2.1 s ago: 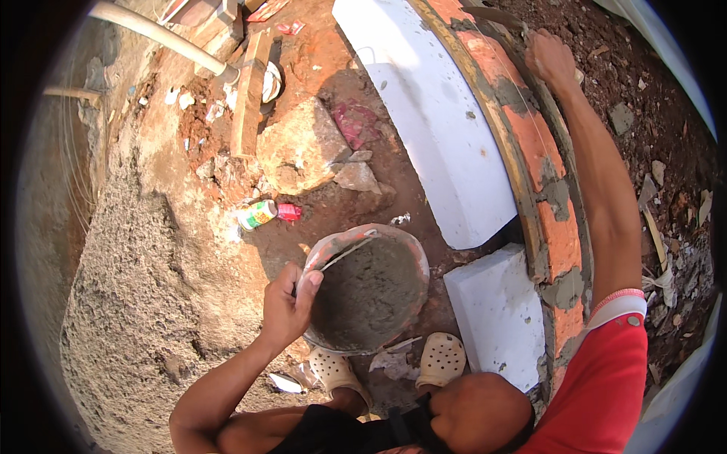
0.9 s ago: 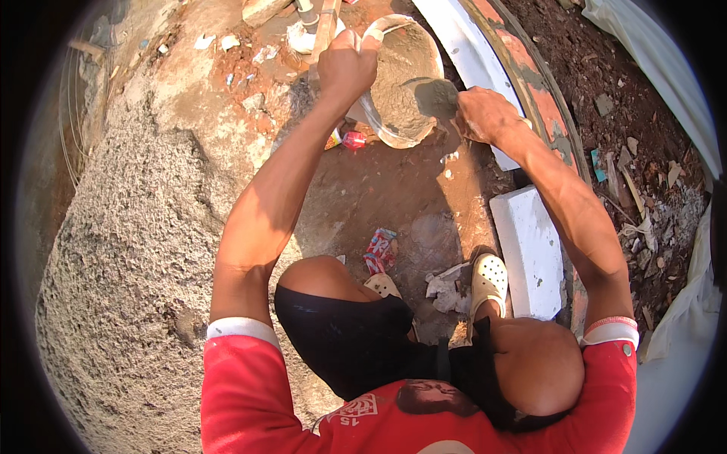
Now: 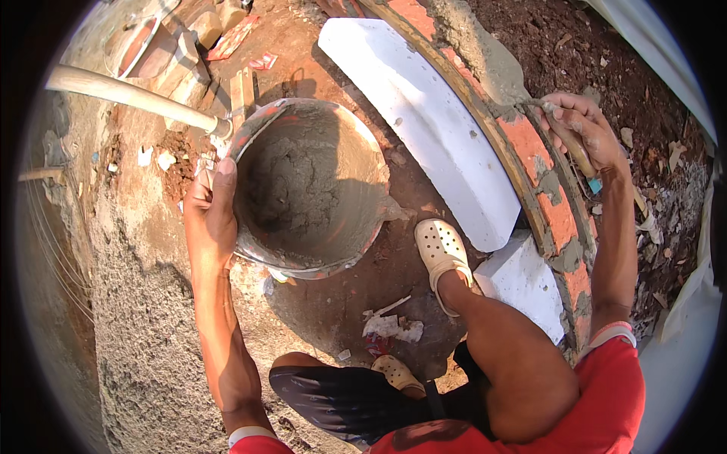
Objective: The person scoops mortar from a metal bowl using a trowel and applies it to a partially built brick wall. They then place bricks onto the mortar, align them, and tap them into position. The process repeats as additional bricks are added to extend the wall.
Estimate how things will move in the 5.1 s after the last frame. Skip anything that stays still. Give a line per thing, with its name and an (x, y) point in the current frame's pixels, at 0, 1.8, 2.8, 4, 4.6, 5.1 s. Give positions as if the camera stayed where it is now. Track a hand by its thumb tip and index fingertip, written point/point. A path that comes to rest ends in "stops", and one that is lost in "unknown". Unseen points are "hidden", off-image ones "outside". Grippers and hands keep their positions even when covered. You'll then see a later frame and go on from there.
round mortar bucket with wire handle: (304, 187) (322, 175) (319, 170) (324, 171) (321, 167) (321, 159)
wooden-handled trowel: (526, 100) (513, 90) outside (374, 196) (478, 11) outside
left hand: (223, 163)/(233, 185) (259, 144)/(244, 177) (256, 145)/(245, 174) (289, 117)/(272, 155) (263, 135)/(254, 168) (260, 132)/(247, 171)
right hand: (553, 112)/(538, 111) (525, 94)/(529, 104) (444, 9)/(447, 8) (404, 193)/(405, 189) (505, 20)/(500, 24) (454, 5)/outside

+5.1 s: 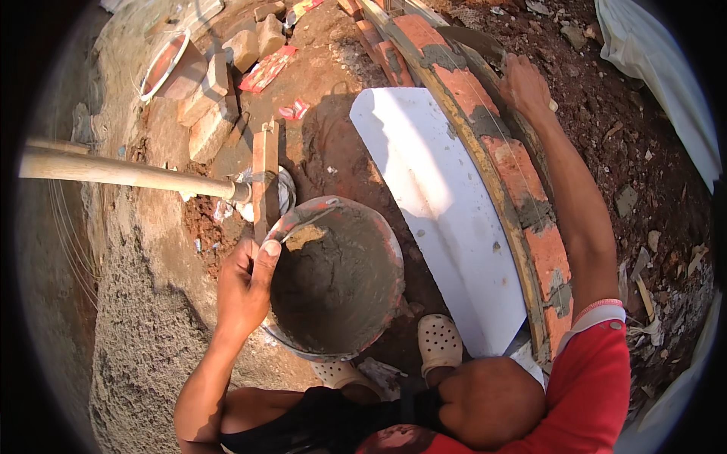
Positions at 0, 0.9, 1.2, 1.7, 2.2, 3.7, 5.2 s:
round mortar bucket with wire handle: (333, 278) (334, 276) (330, 276) (331, 278) (328, 277) (329, 278) (254, 320)
wooden-handled trowel: (491, 50) (484, 45) (489, 67) (504, 99) (465, 78) (573, 178) (306, 296)
left hand: (273, 244)/(260, 275) (276, 243)/(262, 273) (266, 242)/(255, 272) (264, 243)/(252, 273) (260, 245)/(251, 273) (261, 237)/(253, 265) (222, 325)/(215, 306)
right hand: (507, 79)/(509, 66) (509, 61)/(500, 45) (508, 86)/(511, 77) (510, 104)/(517, 110) (470, 81)/(476, 92) (593, 196)/(582, 183) (354, 292)/(303, 267)

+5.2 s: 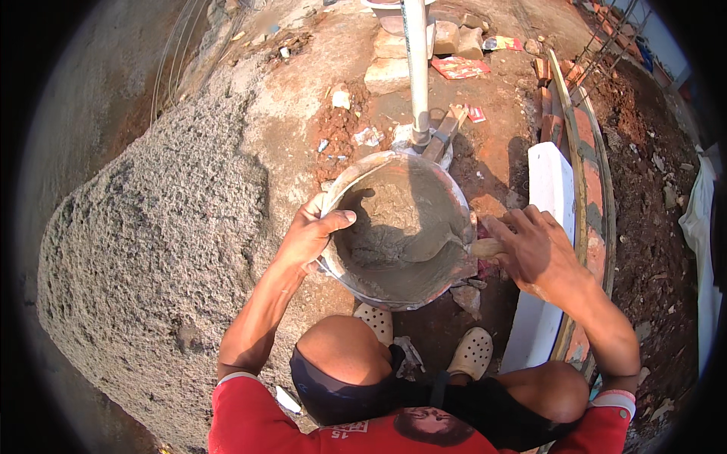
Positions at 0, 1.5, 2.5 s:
round mortar bucket with wire handle: (396, 230) (290, 220) (290, 220)
wooden-handled trowel: (454, 242) (323, 202) (323, 202)
right hand: (509, 256)/(494, 215) (595, 341)/(594, 276) outside

